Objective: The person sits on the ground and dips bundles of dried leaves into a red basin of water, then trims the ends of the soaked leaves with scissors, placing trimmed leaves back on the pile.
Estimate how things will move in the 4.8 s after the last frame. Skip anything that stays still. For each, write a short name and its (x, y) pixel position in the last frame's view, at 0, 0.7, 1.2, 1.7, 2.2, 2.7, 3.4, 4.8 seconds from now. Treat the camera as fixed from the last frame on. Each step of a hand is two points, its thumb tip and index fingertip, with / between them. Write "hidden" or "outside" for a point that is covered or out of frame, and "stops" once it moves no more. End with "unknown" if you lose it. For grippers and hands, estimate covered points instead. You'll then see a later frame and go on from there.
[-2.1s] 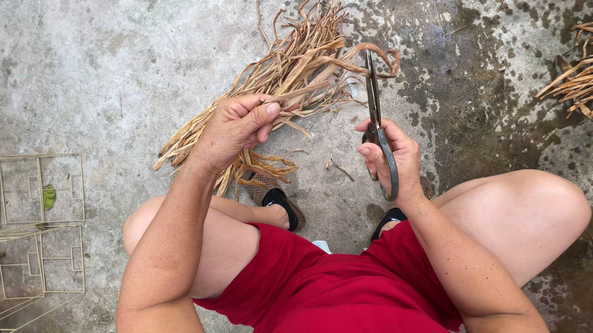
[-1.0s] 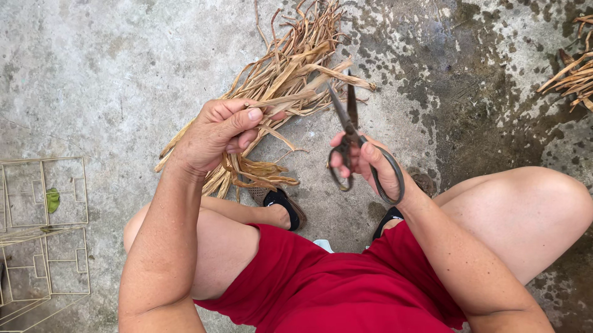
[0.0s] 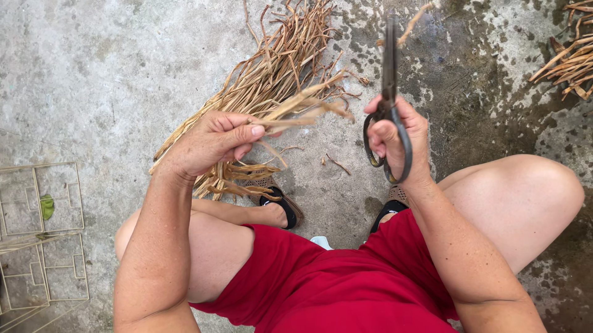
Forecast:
dark metal scissors: (389, 106) (343, 114) (451, 83) (380, 74) (424, 97) (395, 92) (413, 96) (371, 93)
small bundle of dried leaves: hidden (291, 140) (349, 117) (94, 210) (131, 222) (101, 214) stops
small bundle of dried leaves: hidden hidden hidden hidden hidden hidden (204, 123) (141, 76)
left hand: (261, 127)/(274, 133) (308, 72)/(324, 73) (336, 168)/(339, 159) (85, 167)/(94, 173) (197, 209)/(194, 221) (188, 153)/(171, 148) (212, 137)/(204, 124) (156, 59)/(164, 58)
right hand: (376, 124)/(371, 108) (309, 135)/(327, 109) (446, 39)/(434, 51) (381, 67)/(375, 64) (429, 74)/(423, 79) (379, 88)/(381, 81) (394, 113)/(400, 105) (342, 118)/(357, 86)

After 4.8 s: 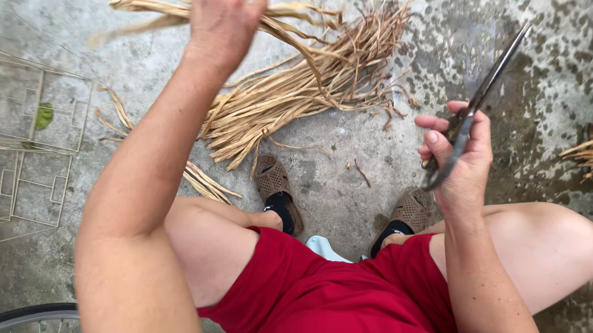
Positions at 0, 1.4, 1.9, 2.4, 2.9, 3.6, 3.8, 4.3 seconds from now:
dark metal scissors: (466, 116) (384, 159) (406, 136) (405, 146) (407, 145) (422, 132) (436, 130) (419, 143)
small bundle of dried leaves: (232, 17) (376, 100) (354, 97) (367, 123) (370, 132) (384, 137) (367, 136) (362, 130)
left hand: (253, 6)/(261, 7) (396, 93)/(395, 71) (370, 92)/(366, 66) (393, 132)/(390, 111) (397, 136)/(393, 117) (399, 156)/(393, 118) (398, 149)/(388, 109) (381, 123)/(384, 111)
right hand: (426, 130)/(452, 104) (363, 160)/(367, 141) (375, 149)/(396, 117) (372, 157)/(405, 114) (384, 155)/(391, 134) (388, 141)/(415, 117) (396, 141)/(424, 118) (380, 154)/(409, 119)

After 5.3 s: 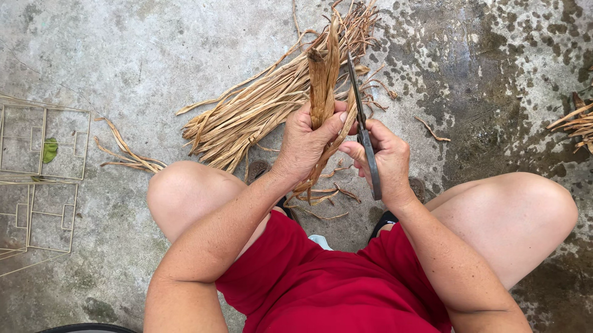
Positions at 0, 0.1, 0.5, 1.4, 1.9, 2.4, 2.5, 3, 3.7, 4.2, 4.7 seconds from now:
dark metal scissors: (363, 132) (369, 129) (372, 126) (411, 96) (400, 105) (364, 136) (365, 134) (365, 130) (389, 112) (419, 96) (416, 99)
small bundle of dried leaves: (326, 125) (322, 117) (328, 125) (351, 150) (334, 136) (323, 128) (323, 129) (324, 131) (341, 143) (340, 146) (327, 143)
left hand: (338, 113)/(341, 104) (337, 112)/(341, 104) (346, 121)/(352, 102) (364, 139)/(372, 130) (357, 131)/(349, 121) (342, 112)/(340, 104) (344, 114)/(342, 107) (346, 120)/(344, 113) (362, 138)/(349, 124) (363, 141)/(357, 130) (349, 120)/(349, 113)
right hand: (341, 146)/(351, 129) (343, 144)/(354, 125) (343, 139)/(364, 110) (379, 113)/(400, 86) (369, 123)/(390, 95) (339, 149)/(354, 115) (339, 148)/(353, 117) (346, 141)/(352, 129) (353, 127)/(378, 101) (378, 114)/(396, 86) (375, 119)/(396, 90)

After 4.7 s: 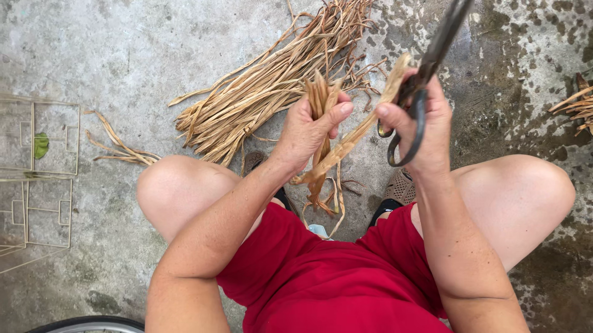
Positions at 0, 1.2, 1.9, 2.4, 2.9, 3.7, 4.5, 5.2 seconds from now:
dark metal scissors: (419, 85) (363, 124) (359, 123) (358, 126) (394, 100) (453, 122) (448, 106) (398, 93)
small bundle of dried leaves: (326, 134) (319, 133) (321, 135) (318, 135) (315, 132) (331, 149) (348, 129) (313, 95)
left hand: (349, 109)/(348, 101) (337, 99)/(335, 91) (330, 98)/(337, 94) (327, 98)/(335, 95) (324, 88)/(332, 88) (334, 133)/(332, 133) (369, 105)/(369, 99) (347, 78)/(350, 69)
right hand: (376, 108)/(398, 77) (336, 137)/(351, 106) (331, 142)/(348, 116) (332, 141)/(346, 120) (372, 107)/(376, 96) (437, 120)/(449, 101) (419, 114)/(450, 85) (365, 107)/(393, 67)

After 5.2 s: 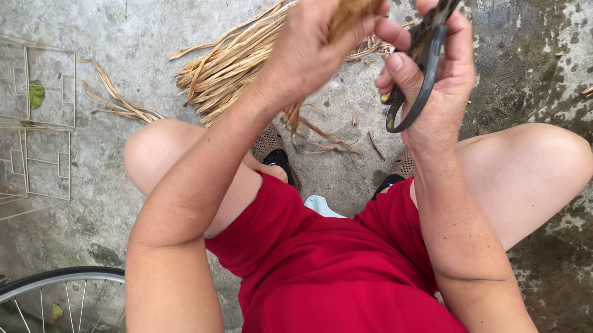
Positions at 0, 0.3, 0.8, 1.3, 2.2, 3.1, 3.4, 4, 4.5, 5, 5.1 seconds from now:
dark metal scissors: (428, 44) (367, 63) (454, 46) (561, 56) (510, 9) (364, 61) (361, 61) (357, 66) (361, 62) stops
small bundle of dried leaves: (329, 42) (347, 59) (405, 44) (440, 55) outside outside outside outside outside outside outside
left hand: (372, 20)/(375, 12) outside/(374, 1) (370, 109)/(380, 15) (385, 121)/(385, 126) outside outside outside outside outside outside outside
right hand: (388, 59)/(426, 13) (336, 83)/(381, 24) (423, 15)/outside outside/(586, 19) (459, 55)/(476, 11) (335, 96)/(371, 41) (332, 97)/(367, 42) (333, 101)/(362, 49) (335, 90)/(366, 45) stops

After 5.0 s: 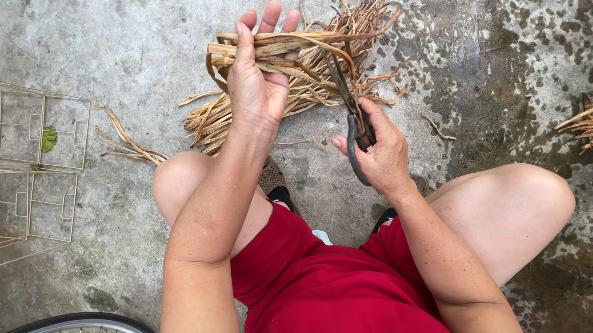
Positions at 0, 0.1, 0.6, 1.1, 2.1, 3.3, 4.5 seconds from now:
dark metal scissors: (356, 116) (356, 114) (358, 111) (402, 107) (348, 147) (359, 138) (349, 128)
small bundle of dried leaves: (276, 52) (278, 55) (297, 67) (254, 46) (232, 42) (245, 53) (308, 109)
left hand: (237, 29)/(254, 16) (241, 31)/(258, 18) (269, 39)/(288, 30) (216, 21)/(233, 6) (184, 19)/(201, 8) (204, 26)/(219, 13) (326, 100)/(339, 107)
right hand: (332, 142)/(358, 102) (333, 142)/(359, 100) (334, 138)/(365, 94) (382, 127)/(379, 103) (350, 148)/(333, 138) (376, 141)/(339, 140) (330, 147)/(352, 121)

